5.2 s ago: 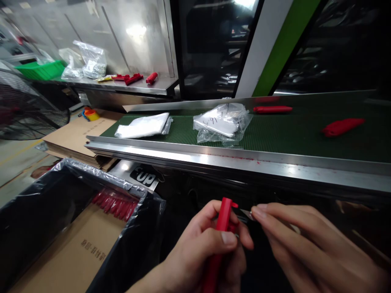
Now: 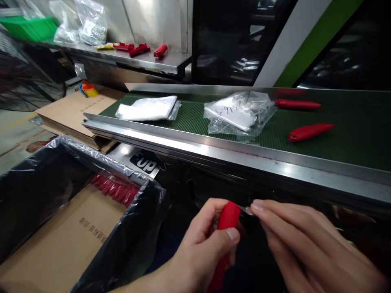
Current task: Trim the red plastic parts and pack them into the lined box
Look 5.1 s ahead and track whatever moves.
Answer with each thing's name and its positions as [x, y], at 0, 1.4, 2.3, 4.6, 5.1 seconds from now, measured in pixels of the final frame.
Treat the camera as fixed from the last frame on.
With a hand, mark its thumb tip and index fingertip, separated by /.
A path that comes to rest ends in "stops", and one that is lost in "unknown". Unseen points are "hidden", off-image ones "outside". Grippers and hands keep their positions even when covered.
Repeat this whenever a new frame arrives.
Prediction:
red plastic part: [224, 242] [222, 221] [229, 248] [217, 208] [222, 207]
trimming knife with pale handle: [247, 210] [265, 226] [281, 203] hidden hidden
left hand: [236, 228]/[237, 220] [245, 205]/[233, 189] [260, 264]/[249, 229] [206, 169]/[233, 170] [210, 168]/[237, 174]
right hand: [273, 231]/[252, 212] [282, 239]/[268, 229] [299, 235]/[296, 206] unknown

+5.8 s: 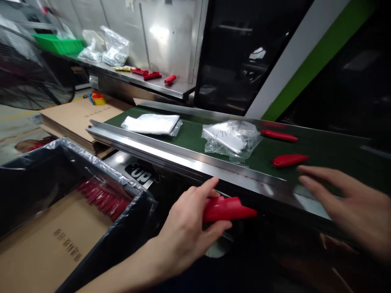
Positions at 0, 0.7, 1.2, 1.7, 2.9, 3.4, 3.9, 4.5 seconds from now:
red plastic part: [225, 209] [210, 195] [193, 212] [183, 209] [196, 201] [233, 226] [234, 235] [217, 236]
small clear plastic bag: hidden hidden hidden hidden [223, 209] [228, 238] [223, 207] [212, 224]
left hand: [228, 222]/[218, 181] [197, 207]/[184, 173] [198, 223]/[205, 198] [187, 211]/[193, 192] [222, 216]/[211, 196] [214, 226]/[230, 201] [207, 202]/[201, 203] [197, 219]/[212, 217]
right hand: [302, 184]/[296, 173] [239, 205]/[242, 198] [226, 145]/[226, 147] [233, 137]/[241, 145] [224, 210]/[224, 218] [240, 236]/[233, 228] [258, 272]/[255, 269] [242, 271]/[225, 257]

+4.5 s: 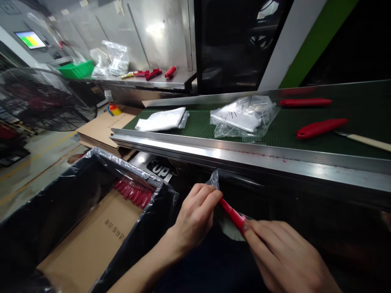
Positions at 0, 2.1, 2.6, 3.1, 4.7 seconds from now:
red plastic part: [321, 129] [321, 129] [321, 129] [327, 123] [237, 195]

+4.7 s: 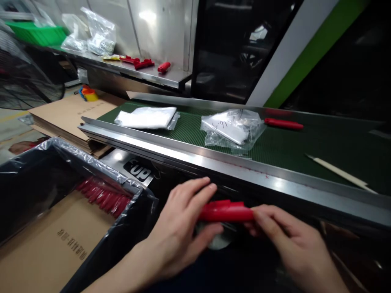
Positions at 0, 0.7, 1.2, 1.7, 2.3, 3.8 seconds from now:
red plastic part: [225, 212] hidden hidden [178, 221] [206, 195] [207, 229]
small clear plastic bag: hidden hidden hidden hidden [237, 129] [230, 212]
right hand: [253, 221]/[244, 223] [227, 136]/[231, 136] [226, 138]/[228, 135] [238, 129]/[238, 129] [242, 126]/[245, 126] [240, 197]/[232, 200]

